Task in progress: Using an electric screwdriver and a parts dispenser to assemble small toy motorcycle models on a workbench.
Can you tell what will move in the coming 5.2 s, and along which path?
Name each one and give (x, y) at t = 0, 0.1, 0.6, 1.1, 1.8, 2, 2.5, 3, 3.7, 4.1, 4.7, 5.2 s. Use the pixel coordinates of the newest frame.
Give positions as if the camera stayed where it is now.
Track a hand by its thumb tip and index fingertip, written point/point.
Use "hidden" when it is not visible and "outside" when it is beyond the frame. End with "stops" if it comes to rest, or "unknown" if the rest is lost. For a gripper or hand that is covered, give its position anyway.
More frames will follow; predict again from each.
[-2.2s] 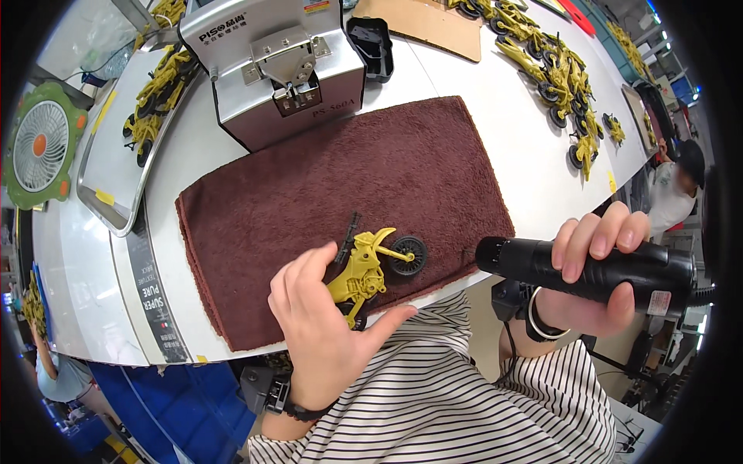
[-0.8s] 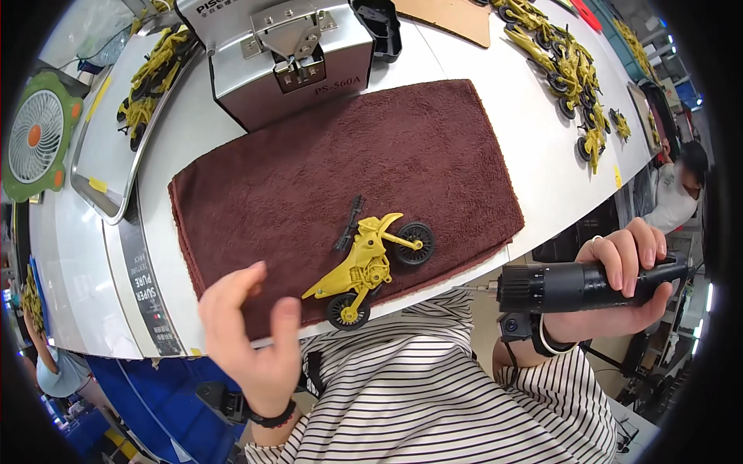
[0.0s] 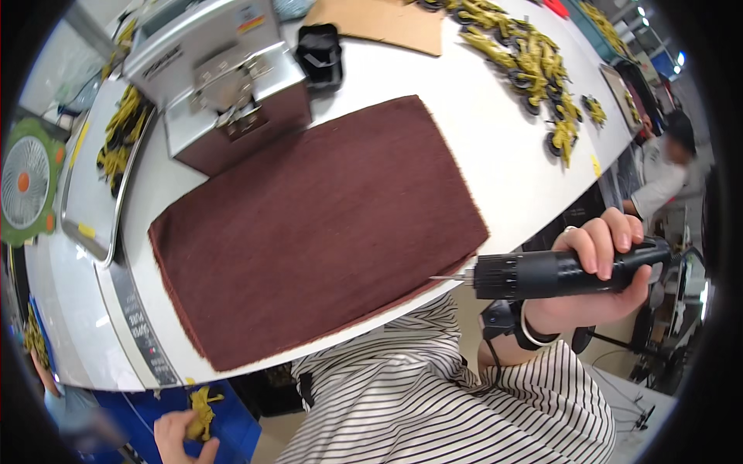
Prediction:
black electric screwdriver: (565, 273) (569, 273) (606, 308) (601, 311) (552, 309) (512, 303) (472, 300) (404, 295) (434, 299) (415, 307) (420, 364) (427, 359)
yellow toy motorcycle: (202, 412) (222, 397) hidden hidden hidden hidden hidden hidden hidden hidden hidden hidden
yellow toy motorcycle: (562, 139) (562, 139) (582, 138) (553, 207) (351, 285) (350, 285) (351, 282) (349, 282) (351, 282) (355, 281) (363, 295) (361, 285)
left hand: (214, 445)/(196, 418) (211, 444)/(193, 416) (555, 195)/(573, 172) (534, 228)/(536, 198) (370, 327)/(335, 279) (363, 325)/(337, 282) (356, 322)/(343, 282) (358, 320)/(344, 281) (363, 320)/(347, 282) (365, 321)/(350, 282) (366, 325)/(356, 288) (362, 320)/(354, 283)
right hand: (647, 277)/(638, 238) (646, 281)/(639, 243) (646, 331)/(647, 300) (638, 338)/(641, 312) (633, 357)/(653, 291) (607, 390)/(651, 292) (559, 415)/(632, 300) (471, 426)/(559, 264) (475, 440)/(533, 400) (444, 454)/(525, 385) outside outside/(484, 446)

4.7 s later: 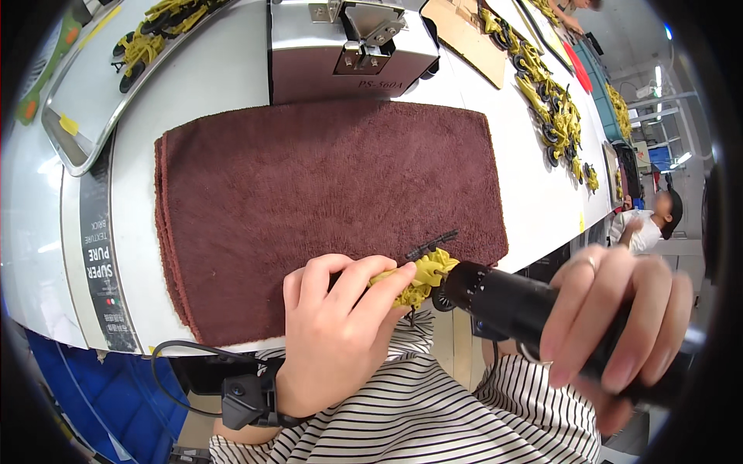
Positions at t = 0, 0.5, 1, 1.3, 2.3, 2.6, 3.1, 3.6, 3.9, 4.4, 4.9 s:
black electric screwdriver: (557, 325) (566, 318) (610, 338) (598, 284) (602, 295) (592, 319) (584, 332) (589, 311) (590, 290) (577, 259) (561, 252)
yellow toy motorcycle: (423, 278) (418, 269) (418, 272) (407, 360) hidden hidden hidden hidden hidden hidden hidden
yellow toy motorcycle: (539, 103) (539, 103) (539, 103) (539, 103) (539, 103) (539, 103) (563, 78) (417, 249) (408, 261) (427, 257) (431, 257)
left hand: (397, 313)/(409, 272) (393, 307)/(407, 266) (394, 306)/(399, 268) (386, 357)/(389, 351) (250, 400)/(249, 389) (538, 130)/(559, 127) (546, 86)/(537, 65) (403, 275)/(400, 229) (408, 294)/(400, 248) (420, 293)/(411, 247) (426, 297)/(416, 248)
right hand: (572, 438)/(642, 375) (568, 432)/(623, 360) unknown

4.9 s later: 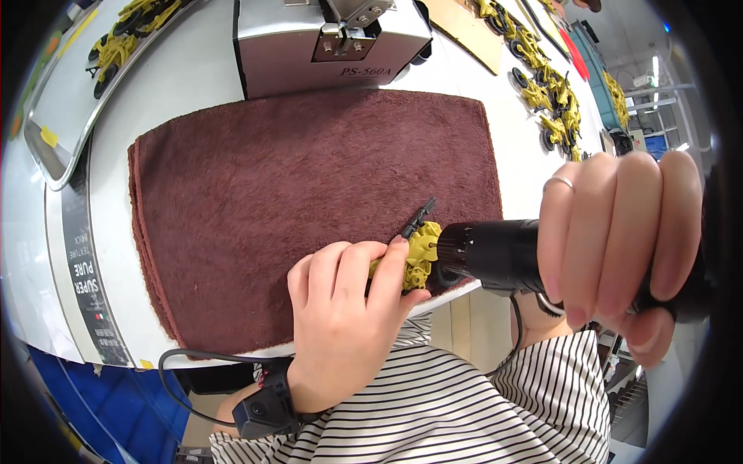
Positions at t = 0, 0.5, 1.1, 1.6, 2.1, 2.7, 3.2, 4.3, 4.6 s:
black electric screwdriver: (557, 258) (540, 243) (588, 265) (607, 288) (591, 300) (590, 299) (586, 288) (536, 330) (526, 327)
yellow toy motorcycle: (416, 255) (412, 250) (413, 252) (401, 331) (390, 321) (353, 385) (320, 400) (385, 296) (395, 289)
left hand: (413, 297)/(399, 247) (412, 297)/(394, 247) (410, 292)/(394, 245) (379, 335)/(375, 342) (379, 343)/(365, 327) (354, 390)/(340, 404) (324, 399)/(287, 420) (395, 324)/(371, 280) (398, 325)/(373, 284)
right hand: (611, 361)/(661, 279) (647, 295)/(662, 213) (675, 328)/(693, 256) (681, 295)/(683, 251) (663, 313)/(666, 272) (655, 312)/(656, 277) (647, 304)/(646, 274) (595, 409)/(630, 357) (578, 423)/(597, 400)

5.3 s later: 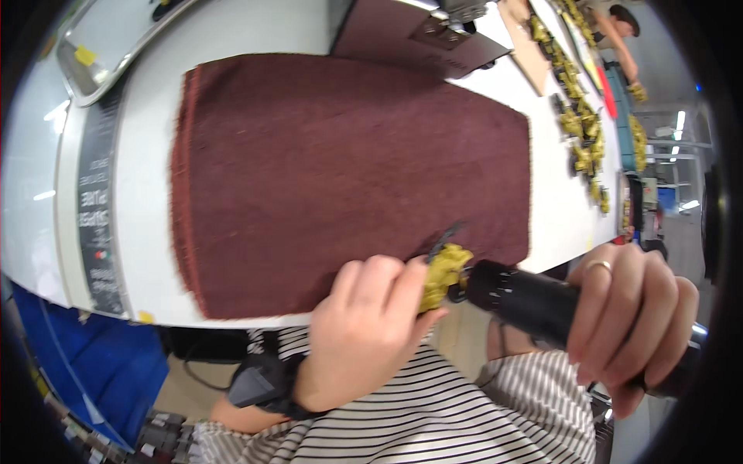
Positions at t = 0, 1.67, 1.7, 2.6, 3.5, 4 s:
black electric screwdriver: (569, 316) (581, 281) (580, 281) (624, 160) (516, 118) (516, 118)
yellow toy motorcycle: (441, 276) (385, 356) (384, 357) hidden hidden hidden
yellow toy motorcycle: (604, 200) (604, 200) (604, 200) (604, 200) (604, 200) (591, 187)
bunch of yellow toy motorcycles: (560, 64) (560, 64) (560, 64) (560, 64) (560, 64) (561, 83)
left hand: (425, 311)/(409, 266) (410, 340)/(388, 333) (410, 342)/(386, 335) outside (508, 361)/(520, 332) (550, 55)/(535, 19)
right hand: (595, 408)/(631, 371) (624, 282)/(628, 259) (623, 281)/(627, 260) (609, 154)/(612, 109) (605, 371)/(601, 367) (580, 175)/(582, 177)

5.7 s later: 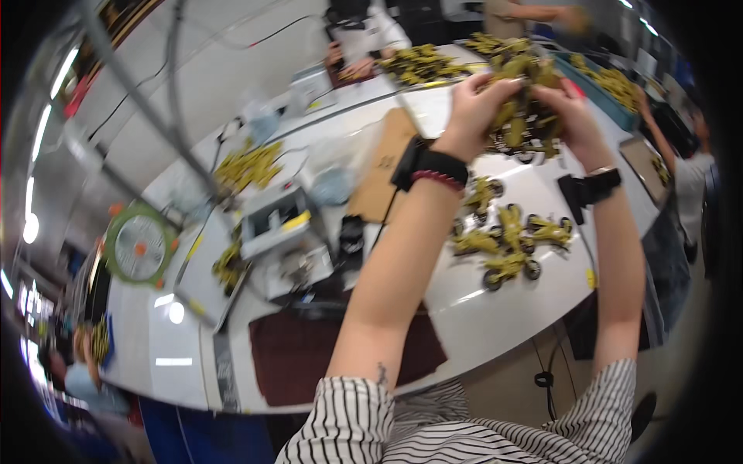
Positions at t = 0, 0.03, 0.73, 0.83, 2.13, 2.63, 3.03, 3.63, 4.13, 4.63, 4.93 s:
bunch of yellow toy motorcycles: (525, 107) (522, 103) (248, 337) (254, 336) (247, 343) stops
bunch of yellow toy motorcycles: (509, 238) (509, 238) (509, 238) (509, 238) (487, 216) (491, 221) (500, 185) (464, 213) (464, 210) (487, 220) (478, 234)
left hand: (510, 81)/(509, 83) (508, 81)/(504, 82) (224, 337)/(230, 322) (225, 329)/(227, 320) (490, 260)/(494, 202) (494, 253)/(500, 208) (493, 222)/(506, 172) (464, 255)/(461, 183) (472, 240)/(464, 183) (487, 254)/(484, 189) (480, 270)/(474, 204)
right hand: (537, 90)/(532, 75) (536, 89)/(530, 74) (242, 346)/(257, 296) (244, 339)/(260, 299) (512, 258)/(508, 202) (514, 250)/(513, 207) (520, 220)/(522, 172) (483, 237)/(473, 192) (479, 234)/(469, 187) (496, 248)/(490, 197) (491, 260)/(486, 205)

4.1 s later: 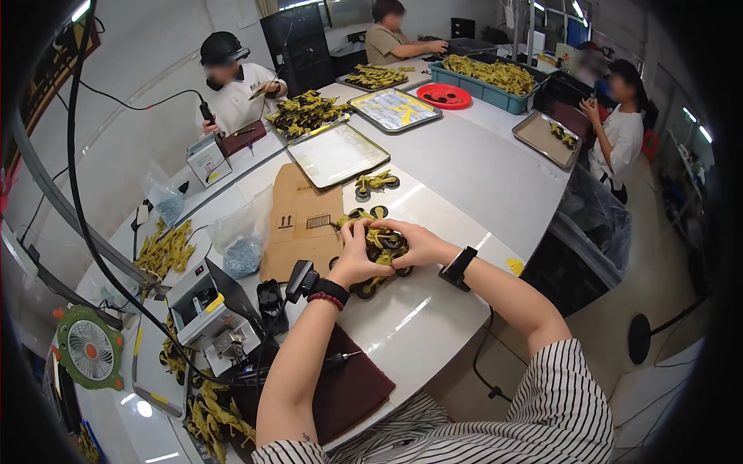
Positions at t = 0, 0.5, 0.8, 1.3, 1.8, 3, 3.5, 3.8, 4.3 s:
black electric screwdriver: (325, 363) (325, 363) (325, 363) (325, 363) (325, 363) (325, 363) (325, 363) (325, 363) (279, 349)
bunch of yellow toy motorcycles: (377, 246) (400, 251) (397, 263) (404, 250) (267, 354) (181, 439) stops
yellow toy motorcycle: (376, 183) (376, 183) (376, 183) (376, 183) (376, 183) (381, 183) (413, 156) (321, 407) (345, 385)
left hand: (391, 272)/(370, 222) (406, 283)/(388, 225) (406, 296)/(384, 238) (417, 278)/(389, 224) (279, 417)/(220, 370) (188, 461)/(164, 454) outside (342, 443)/(300, 433) (337, 416)/(309, 398)
right hand: (395, 265)/(376, 225) (413, 275)/(395, 230) (414, 285)/(396, 236) (418, 271)/(400, 226) (285, 424)/(241, 364) (377, 214)/(374, 182) (391, 187)/(396, 174) (333, 409)/(318, 392) (290, 375)/(277, 340)

